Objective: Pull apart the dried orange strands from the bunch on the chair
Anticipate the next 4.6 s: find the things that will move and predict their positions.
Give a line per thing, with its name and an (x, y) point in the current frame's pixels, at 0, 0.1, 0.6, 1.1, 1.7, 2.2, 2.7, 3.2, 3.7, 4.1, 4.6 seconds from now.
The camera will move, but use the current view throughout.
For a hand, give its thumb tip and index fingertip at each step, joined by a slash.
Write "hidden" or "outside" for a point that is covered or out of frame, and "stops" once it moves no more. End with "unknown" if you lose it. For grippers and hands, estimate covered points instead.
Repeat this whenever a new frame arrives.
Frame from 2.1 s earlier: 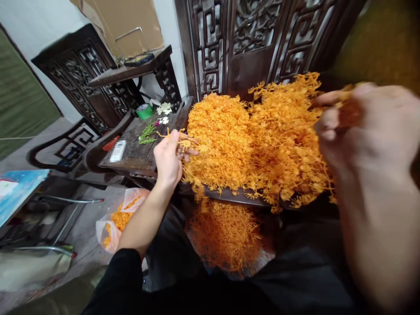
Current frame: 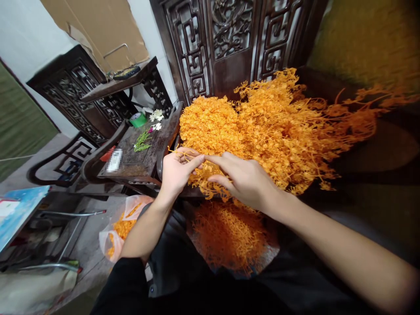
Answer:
branching dried orange sprig: (199, 172) (200, 175) (187, 158) (190, 160) (189, 171) (192, 169) (187, 168) (183, 168) (183, 161) (169, 161) (169, 166)
left hand: (206, 156)/(199, 156) (210, 158)/(201, 158) (187, 143)/(179, 145) (188, 143)/(182, 147) (206, 154)/(203, 157) (195, 148)/(191, 152) (196, 149)/(191, 152) (187, 146)/(184, 149) (183, 141)/(181, 144) (159, 136)/(160, 139) (165, 145)/(165, 147)
right hand: (208, 174)/(204, 156) (206, 175)/(211, 164) (223, 157)/(220, 156) (231, 142)/(216, 151) (219, 148)/(221, 160) (256, 120)/(261, 131) unknown

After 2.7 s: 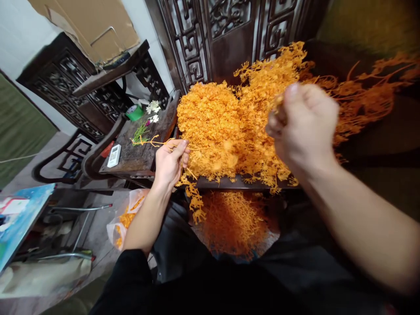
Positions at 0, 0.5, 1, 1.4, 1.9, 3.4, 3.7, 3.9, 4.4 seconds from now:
branching dried orange sprig: (184, 162) (181, 163) (180, 155) (165, 156) (166, 161) (172, 156) (171, 149) (175, 149) (183, 153)
left hand: (192, 142)/(188, 146) (183, 139)/(180, 142) (178, 134)/(177, 138) (154, 130)/(155, 133) (159, 139)/(161, 141) (162, 128)/(163, 133) (158, 123)/(161, 127) (162, 124)/(165, 127) (184, 130)/(185, 130)

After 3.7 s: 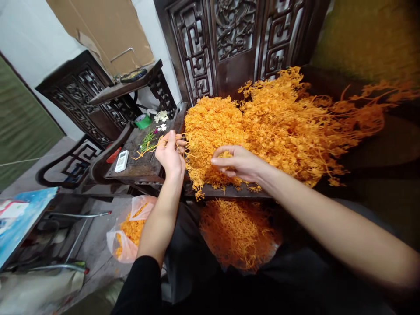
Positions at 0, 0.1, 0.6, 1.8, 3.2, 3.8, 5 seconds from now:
branching dried orange sprig: (184, 153) (188, 154) (198, 157) (184, 151) (227, 161) (221, 171) (235, 180)
left hand: (173, 128)/(175, 133) (177, 129)/(179, 132) (201, 135)/(200, 135) (201, 137)/(195, 147) (226, 185)/(242, 173) (226, 154)/(223, 159) (229, 160)/(227, 170)
right hand: (210, 160)/(215, 158) (208, 152)/(216, 166) (209, 147)/(215, 157) (222, 156)/(231, 168) (231, 129)/(229, 135) (217, 163)/(221, 170) (227, 145)/(228, 158)

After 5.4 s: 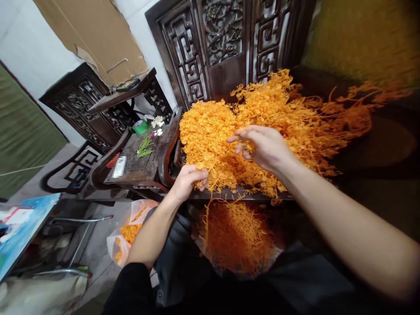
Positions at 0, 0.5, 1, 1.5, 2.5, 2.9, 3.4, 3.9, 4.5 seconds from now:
branching dried orange sprig: (210, 192) (211, 194) (219, 193) (212, 197) (206, 203) (207, 207) (208, 199) (208, 162) (169, 145)
left hand: (209, 174)/(202, 186) (205, 171)/(198, 184) (211, 169)/(204, 183) (208, 171)/(199, 185) (215, 190)/(202, 198) (217, 192)/(206, 201) (211, 165)/(209, 175) (202, 146)/(207, 140) (160, 142)/(165, 142)
right hand: (240, 132)/(240, 132) (213, 172)/(209, 165) (220, 165)/(218, 166) (227, 146)/(224, 145) (214, 172)/(220, 171) (221, 185)/(216, 183) (296, 92)/(287, 99) (204, 166)/(205, 163) (201, 210)/(199, 215)

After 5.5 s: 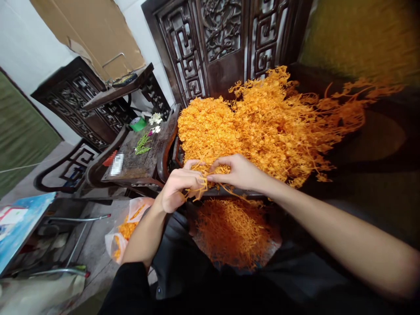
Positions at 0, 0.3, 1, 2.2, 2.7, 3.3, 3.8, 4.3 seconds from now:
branching dried orange sprig: (209, 182) (201, 187) (200, 179) (169, 178) (165, 173) (167, 166) (212, 172) (232, 166)
left hand: (180, 193)/(189, 203) (168, 202)/(200, 208) (193, 163)/(202, 163) (156, 159)/(165, 164) (163, 165)/(162, 164) (165, 158)/(165, 159) (213, 157)/(207, 158) (230, 156)/(219, 158)
right hand: (208, 178)/(210, 174) (209, 172)/(206, 169) (209, 172)/(209, 171) (215, 114)/(226, 122) (188, 101)/(195, 97) (197, 85)/(199, 76) (214, 174)/(216, 138) (239, 151)/(232, 157)

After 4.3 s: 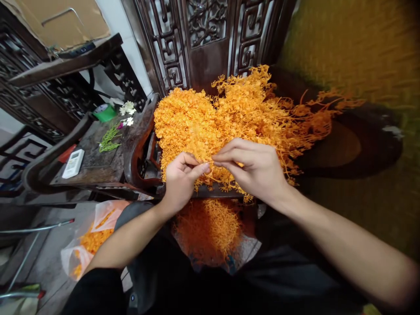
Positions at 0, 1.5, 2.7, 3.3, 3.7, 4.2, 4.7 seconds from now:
branching dried orange sprig: (210, 175) (182, 197) (184, 179) (191, 205) (191, 218) (198, 256) (195, 248)
left hand: (208, 163)/(196, 164) (171, 164)/(163, 176) (184, 150)/(182, 160) (188, 184)/(185, 195) (200, 216)/(194, 218) (211, 261)/(207, 250) (196, 239)/(194, 244)
right hand: (218, 159)/(210, 165) (212, 142)/(212, 147) (185, 130)/(187, 134) (196, 108)/(209, 122) (165, 152)/(168, 150) (165, 163)/(165, 148) (173, 162)/(168, 156)

